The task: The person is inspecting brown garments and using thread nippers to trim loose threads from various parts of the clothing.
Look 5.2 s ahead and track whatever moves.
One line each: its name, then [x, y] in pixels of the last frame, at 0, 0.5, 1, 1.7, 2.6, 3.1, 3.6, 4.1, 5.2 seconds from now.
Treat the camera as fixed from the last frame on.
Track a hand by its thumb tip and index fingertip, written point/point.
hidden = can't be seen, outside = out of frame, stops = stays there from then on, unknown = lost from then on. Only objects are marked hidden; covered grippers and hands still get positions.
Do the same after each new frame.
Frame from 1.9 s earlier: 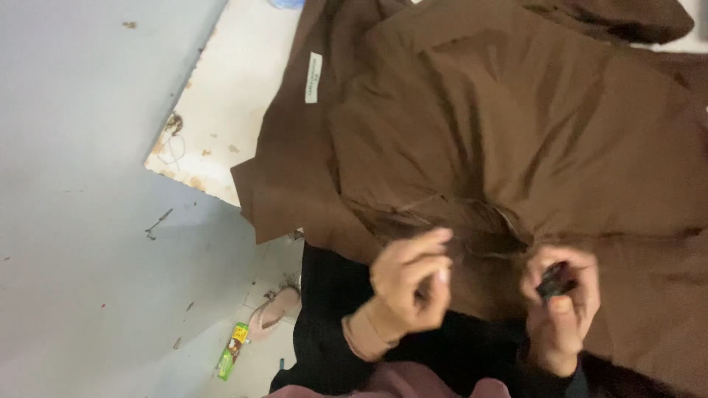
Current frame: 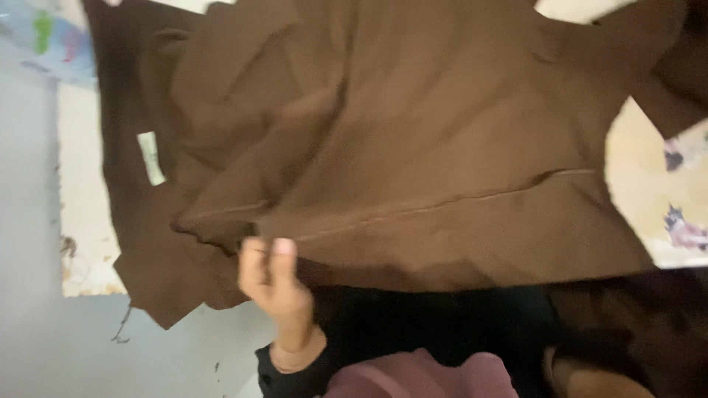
brown button-up shirt: [376, 155] [371, 158] [397, 184] [402, 165] [311, 200] [298, 205] [297, 207] [300, 203] [393, 229]
black and teal thread nippers: hidden [597, 225] [627, 214] [673, 196] [419, 279] [294, 321] [293, 319] [306, 304] hidden
left hand: [287, 241]/[281, 261] [322, 274]/[303, 301] [235, 279]/[228, 268] [289, 197]/[255, 180] [235, 291]/[231, 293] [225, 298]/[227, 298] [226, 308]/[229, 302] [176, 327]/[188, 324] [91, 336]/[130, 279]

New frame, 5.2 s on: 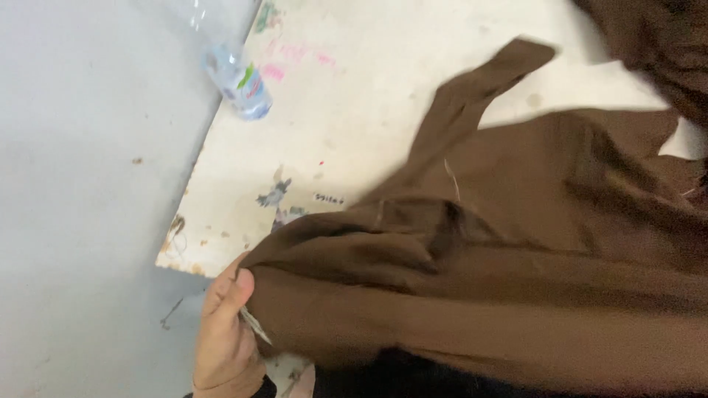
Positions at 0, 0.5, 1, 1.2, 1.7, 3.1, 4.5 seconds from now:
brown button-up shirt: [487, 249] [591, 184] [541, 229] [517, 234] [531, 225] [506, 227] [515, 228]
black and teal thread nippers: hidden hidden [681, 335] [611, 296] [484, 296] [528, 285] [473, 285]
left hand: [255, 262]/[274, 237] outside [409, 239]/[407, 213] [407, 245]/[386, 207] [427, 179]/[433, 168] [469, 243]/[447, 250] [452, 266]/[444, 285]

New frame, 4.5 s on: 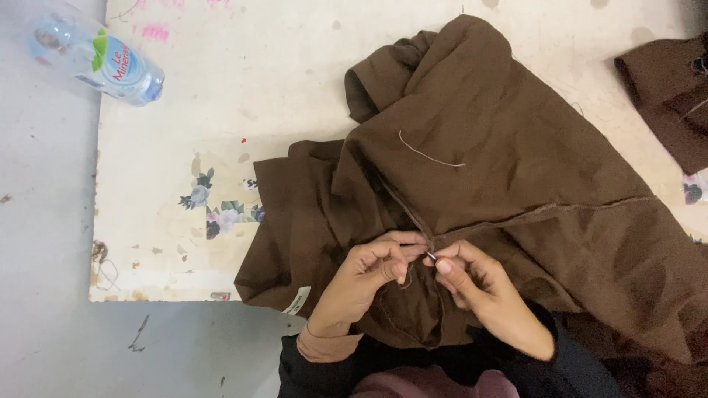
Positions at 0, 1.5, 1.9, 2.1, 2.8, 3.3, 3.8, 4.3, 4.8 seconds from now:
brown button-up shirt: [476, 199] [497, 267] [644, 121] [534, 201] [453, 247] [453, 256] [428, 234] [456, 230] [463, 216]
black and teal thread nippers: [440, 263] hidden hidden hidden [599, 230] [566, 239] [477, 218] outside outside
left hand: [405, 262]/[401, 282] [177, 272]/[170, 264] unknown

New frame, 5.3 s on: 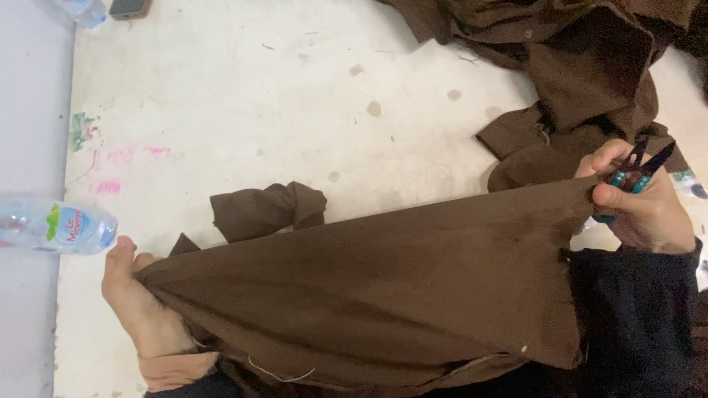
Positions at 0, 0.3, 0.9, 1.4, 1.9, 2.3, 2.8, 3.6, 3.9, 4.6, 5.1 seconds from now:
brown button-up shirt: [387, 293] [397, 289] [420, 308] [443, 317] [435, 310] [433, 317] [414, 312] [404, 309] stops
black and teal thread nippers: [631, 177] [646, 179] [564, 209] [643, 178] [605, 197] [580, 208] [588, 202] [506, 232] [500, 231] [520, 239] [515, 229]
left hand: [121, 243]/[142, 293] [139, 236]/[141, 248] [532, 242]/[503, 212] [468, 224]/[481, 209] [426, 209]/[425, 213] [496, 239]/[458, 177] [493, 243]/[480, 257] [470, 238]/[461, 252] [469, 236]/[462, 252] [465, 246]/[465, 262] [464, 254]/[456, 270]
right hand: [596, 194]/[598, 170] [588, 192]/[605, 166] [512, 226]/[512, 200] [604, 151]/[586, 141] [552, 213]/[548, 172] [527, 228]/[520, 205] [524, 202]/[533, 196] [485, 236]/[482, 218] [481, 231]/[480, 218] [483, 232]/[478, 240] [492, 242]/[496, 198]

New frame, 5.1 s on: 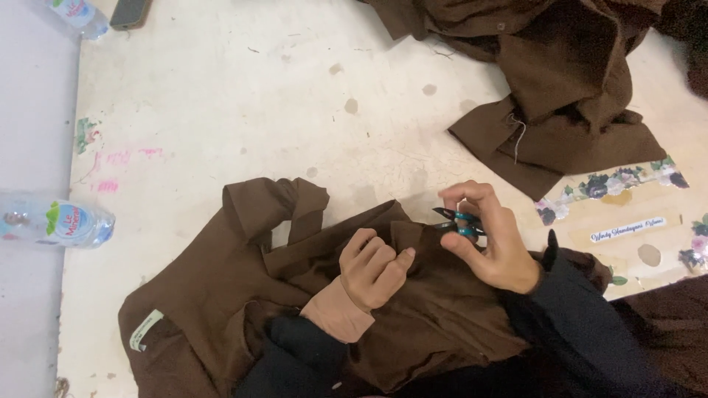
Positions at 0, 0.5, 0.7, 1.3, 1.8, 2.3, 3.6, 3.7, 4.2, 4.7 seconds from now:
brown button-up shirt: [348, 298] [345, 300] [344, 299] [343, 300] [344, 299] [343, 300] [319, 238] [320, 241] [326, 237] [318, 251]
black and teal thread nippers: [461, 223] [458, 234] [446, 239] [433, 235] [436, 230] [451, 244] [628, 307] [595, 314] [617, 350] [482, 323]
left hand: [409, 247]/[405, 263] [398, 246]/[402, 260] [394, 239]/[399, 253] [398, 241]/[401, 255] [401, 238]/[402, 250] [418, 245]/[416, 251] [240, 266]/[265, 287] [266, 310]/[288, 312] [392, 262]/[391, 248] [425, 301]/[420, 283]
right hand: [438, 236]/[445, 193] [432, 233]/[435, 217] [424, 240]/[426, 219] [421, 240]/[422, 226] [427, 231]/[429, 220] [417, 233]/[417, 233] [589, 271]/[573, 295] [557, 283]/[544, 286] [577, 312]/[578, 303] [456, 324]/[461, 299]

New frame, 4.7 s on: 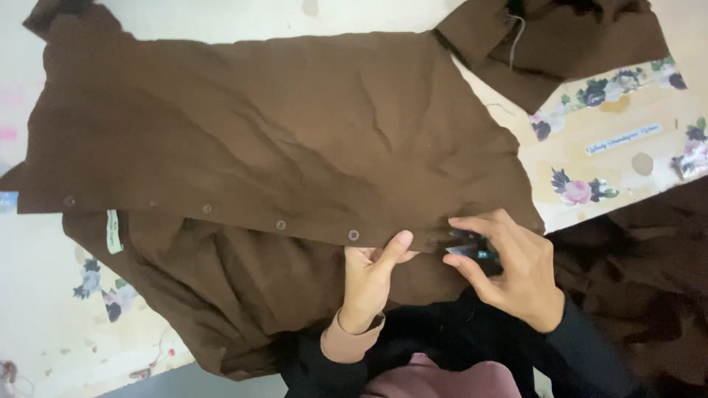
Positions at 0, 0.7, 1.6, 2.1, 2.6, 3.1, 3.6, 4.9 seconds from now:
brown button-up shirt: [282, 188] [285, 184] [285, 188] [301, 193] [299, 203] [298, 206] [295, 207] [267, 221]
black and teal thread nippers: [473, 247] [486, 245] [375, 238] [418, 289] [384, 267] [373, 266] [373, 267] [311, 263]
left hand: [409, 231]/[402, 213] [334, 230]/[342, 243] [356, 246]/[359, 251] [357, 252]/[359, 265] [302, 255]/[314, 288] [309, 261]/[321, 290] [307, 260]/[327, 279] [272, 263]/[262, 256]
right hand: [445, 251]/[450, 223] [479, 237]/[460, 237] [378, 244]/[378, 240] [381, 276]/[382, 284] [372, 299]/[374, 256] [359, 275]/[359, 260] [361, 278]/[360, 264] [309, 272]/[301, 254]

